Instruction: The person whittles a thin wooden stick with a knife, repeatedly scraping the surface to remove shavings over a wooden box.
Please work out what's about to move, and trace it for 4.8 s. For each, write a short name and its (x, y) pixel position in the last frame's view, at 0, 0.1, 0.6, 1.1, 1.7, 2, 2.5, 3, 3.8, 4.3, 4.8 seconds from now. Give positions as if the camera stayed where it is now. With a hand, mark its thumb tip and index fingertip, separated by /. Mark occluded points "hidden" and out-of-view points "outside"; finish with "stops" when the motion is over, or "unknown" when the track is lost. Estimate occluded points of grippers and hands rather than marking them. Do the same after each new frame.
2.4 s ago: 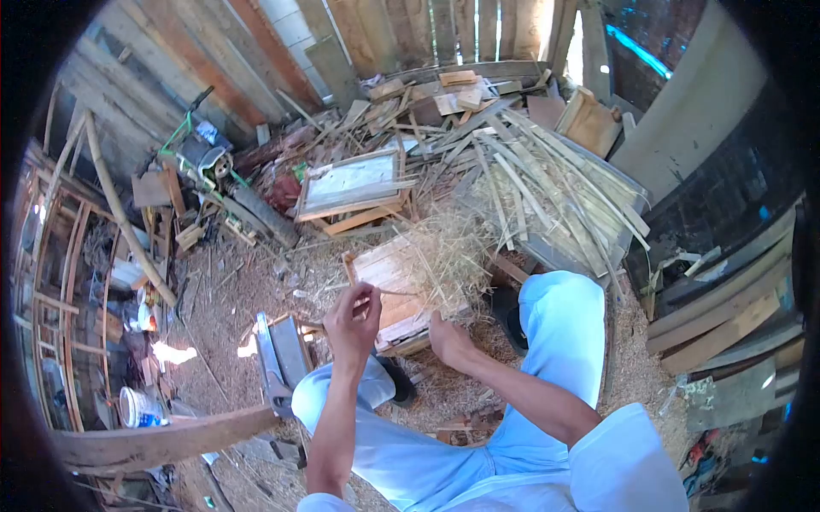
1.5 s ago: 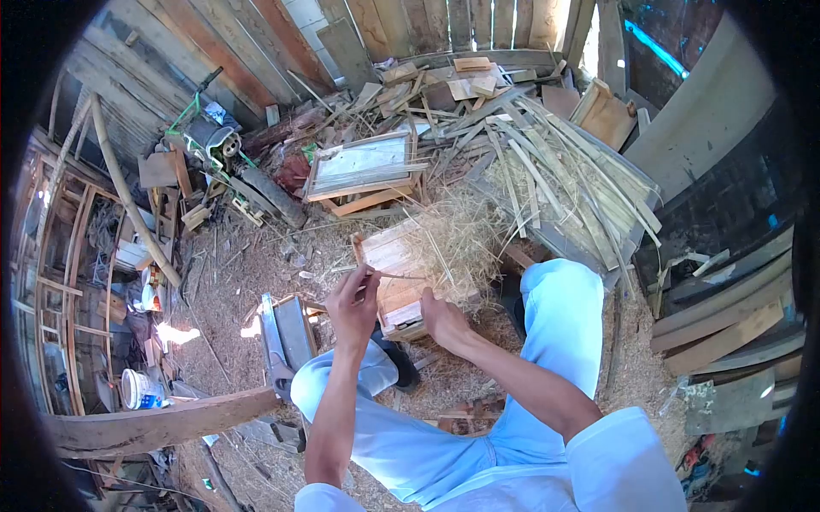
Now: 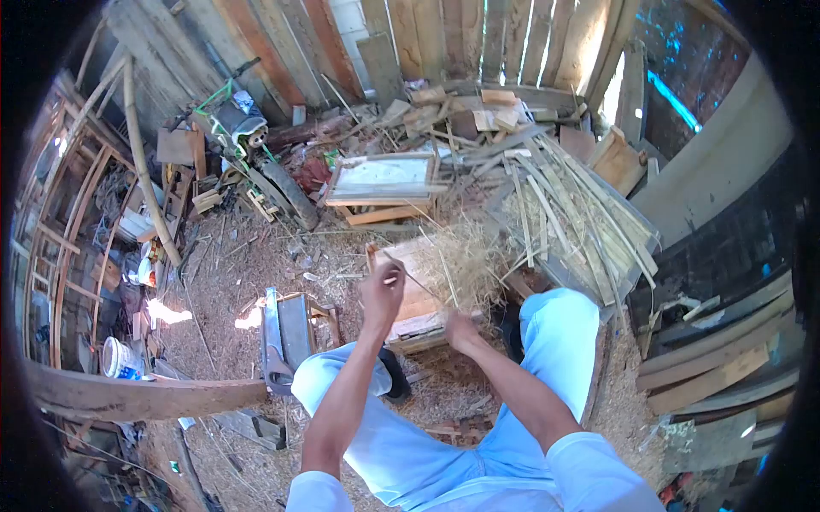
thin wooden stick: (415, 280) (413, 276) (399, 289) (433, 278) (453, 235) (429, 215) (423, 213) (435, 234) (424, 200) (422, 207) (428, 232)
black-handled knife: hidden hidden (434, 220) (461, 190) (486, 172) (471, 206) (427, 266) (462, 217) (435, 259) (428, 254) (461, 211)
left hand: (401, 268)/(401, 264) (401, 262)/(400, 258) (391, 258)/(402, 249) (427, 291)/(438, 284) (429, 292)/(442, 289) (413, 275)/(426, 270) (412, 276)/(421, 273) (417, 276)/(428, 272) (406, 264)/(420, 262) (405, 266)/(419, 265) (412, 275)/(423, 276)
right hand: (453, 321)/(455, 317) (454, 320)/(456, 317) (436, 245)/(442, 252) (445, 213)/(449, 211) (466, 184)/(473, 187) (453, 208)/(465, 212) (450, 245)/(456, 247) (485, 214)/(488, 219) (454, 255)/(455, 253) (454, 241)/(456, 243) (482, 208)/(484, 210)

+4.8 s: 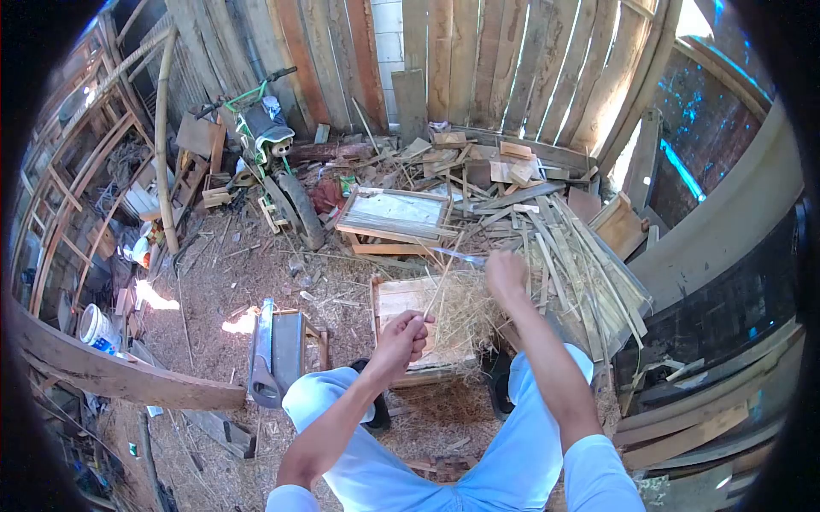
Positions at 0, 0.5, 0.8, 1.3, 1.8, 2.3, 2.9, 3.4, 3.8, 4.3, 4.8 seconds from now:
thin wooden stick: (443, 275) (429, 255) (463, 262) (469, 270) (462, 264) (437, 250) (458, 294) (436, 259) (439, 255) (427, 249) (443, 277)
black-handled knife: (473, 259) (517, 239) (515, 239) (518, 236) (510, 226) (435, 302) (509, 248) (428, 314) (443, 306) (437, 292) (471, 253)
left hand: (422, 313)/(432, 316) (403, 309)/(415, 310) (425, 317)/(436, 322) (435, 319)/(445, 319) (428, 316)/(438, 310) (416, 313)/(429, 302) (430, 344)/(438, 331) (416, 318)/(424, 301) (413, 317)/(423, 300) (409, 306)/(417, 293) (421, 324)/(432, 309)
right hand: (493, 259)/(494, 261) (506, 246)/(509, 254) (482, 251)/(475, 247) (484, 249)/(479, 251) (476, 244)/(477, 252) (454, 285)/(457, 288) (522, 253)/(524, 257) (452, 309)/(454, 307) (466, 298)/(469, 303) (465, 279)/(468, 283) (499, 255)/(498, 259)

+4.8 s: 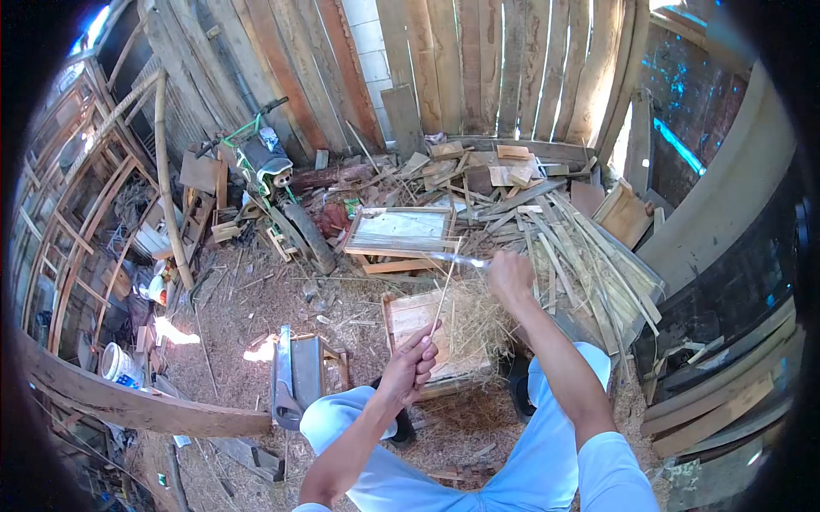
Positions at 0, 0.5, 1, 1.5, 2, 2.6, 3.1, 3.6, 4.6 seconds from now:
thin wooden stick: (445, 289) (462, 296) (452, 274) (458, 292) (456, 273) (458, 279) (451, 299) (461, 282) (423, 271)
black-handled knife: (473, 262) (466, 278) (459, 295) (501, 250) (449, 307) (475, 270) (491, 248) (511, 221) (439, 308)
left hand: (427, 337)/(437, 322) (434, 349)/(443, 334) (423, 343)/(434, 323) (432, 344)/(442, 327) (427, 339)/(439, 321) (435, 335)/(445, 320) (425, 356)/(435, 344) (435, 343)/(441, 325) (414, 329)/(427, 323)
right hand: (500, 260)/(500, 264) (539, 254)/(539, 258) (484, 292)/(480, 292) (526, 249)/(528, 254) (475, 294)/(478, 296) (502, 261)/(504, 264) (558, 243)/(560, 248) (480, 247)/(474, 243) (449, 308)/(459, 299)

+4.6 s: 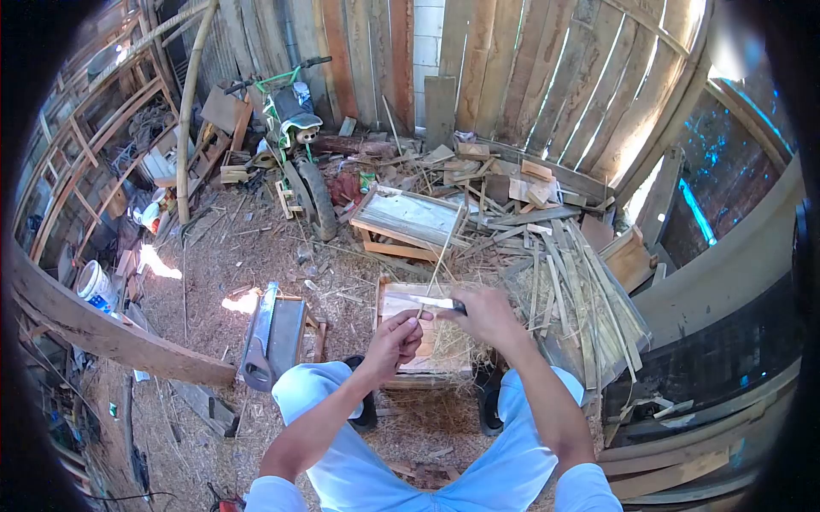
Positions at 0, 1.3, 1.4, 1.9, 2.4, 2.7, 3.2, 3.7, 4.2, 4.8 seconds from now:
thin wooden stick: (439, 262) (442, 278) (449, 289) (443, 279) (453, 285) (455, 295) (465, 306) (456, 272) (469, 275) (458, 300)
black-handled knife: (443, 303) (444, 278) (484, 259) (459, 276) (465, 275) (496, 253) (511, 245) (427, 318) (438, 314) (550, 252)
left hand: (416, 318)/(429, 316) (412, 331)/(427, 329) (415, 338)/(429, 337) (413, 331)/(426, 331) (417, 337)/(427, 339) (414, 343)/(424, 347) (413, 354)/(420, 354) (415, 330)/(423, 325) (424, 333)/(430, 325) (414, 345)/(421, 344)
right hand: (454, 306)/(465, 299) (461, 286)/(468, 283) (487, 261)/(491, 259) (480, 278)/(484, 277) (476, 284)/(479, 280) (503, 258)/(505, 254) (517, 253)/(519, 251) (439, 323)/(441, 322) (444, 316)/(440, 328) (550, 248)/(541, 246)

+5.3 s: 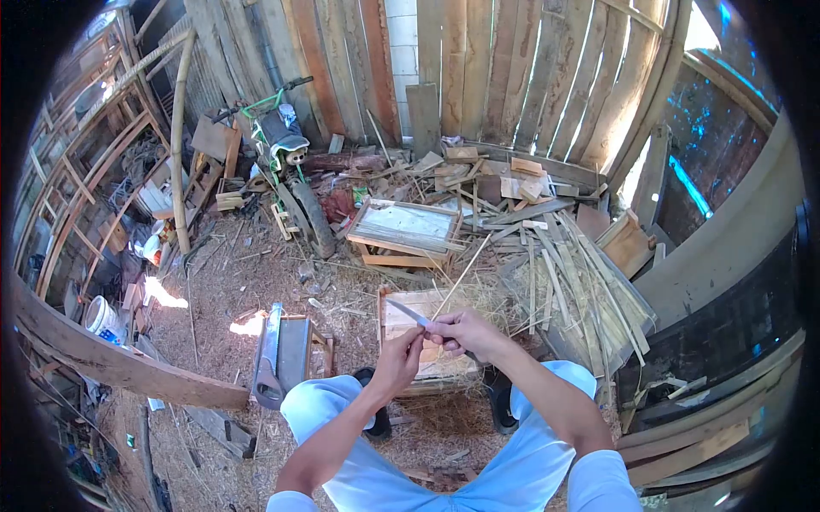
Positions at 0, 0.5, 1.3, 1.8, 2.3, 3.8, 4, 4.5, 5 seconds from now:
thin wooden stick: (460, 278) (437, 277) (465, 294) (422, 282) (458, 274) (463, 284) (443, 294) (441, 288) (451, 276)
black-handled knife: (427, 323) (489, 271) (466, 289) (457, 298) (432, 323) (450, 304) (531, 259) (472, 276) (457, 285)
left hand: (421, 336)/(425, 329) (404, 332)/(410, 330) (427, 340)/(432, 337) (410, 324)/(421, 330) (424, 331)/(434, 335) (425, 341)/(429, 344) (412, 351)/(417, 355) (419, 329)/(432, 333) (422, 340)/(437, 341)
right hand: (430, 322)/(429, 334) (495, 282)/(486, 279) (472, 295)/(465, 299) (463, 293)/(453, 295) (434, 327)/(426, 333) (456, 309)/(449, 307) (527, 249)/(516, 247) (460, 292)/(458, 290) (453, 303)/(448, 305)

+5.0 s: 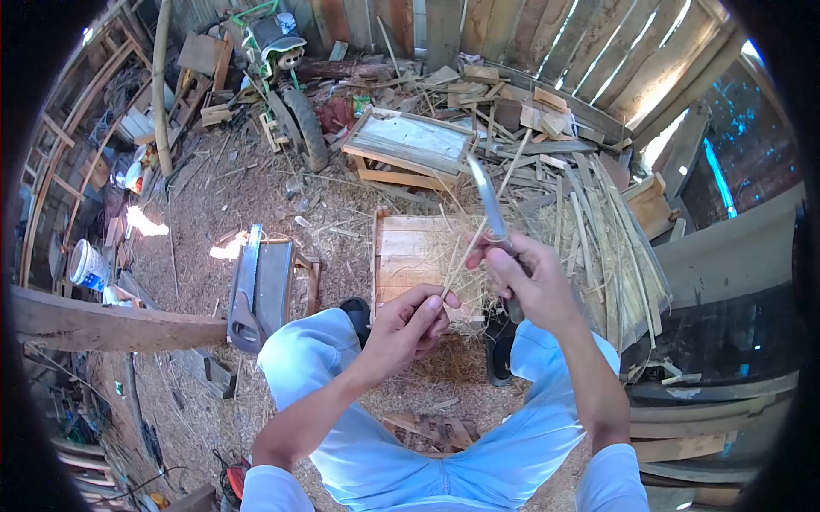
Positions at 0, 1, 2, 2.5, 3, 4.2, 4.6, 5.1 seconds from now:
thin wooden stick: (488, 214) (476, 247) (350, 221) (406, 260) (459, 212) (456, 226) (473, 223) (456, 218)
black-handled knife: (497, 228) (540, 197) (460, 232) (503, 232) (544, 191) (486, 232) (474, 242) (503, 221)
left hand: (438, 298)/(457, 300) (427, 308)/(436, 316) (385, 232)/(398, 226) (378, 253)/(372, 227) (420, 262)/(430, 271) (420, 272)/(429, 284) (429, 276)/(432, 295) (422, 271)/(433, 281)
right hand: (489, 253)/(479, 253) (551, 204)/(547, 224) (446, 259)/(445, 259) (495, 257)/(492, 252) (534, 204)/(531, 206) (494, 247)/(493, 253) (487, 251)/(487, 258) (496, 241)/(502, 236)

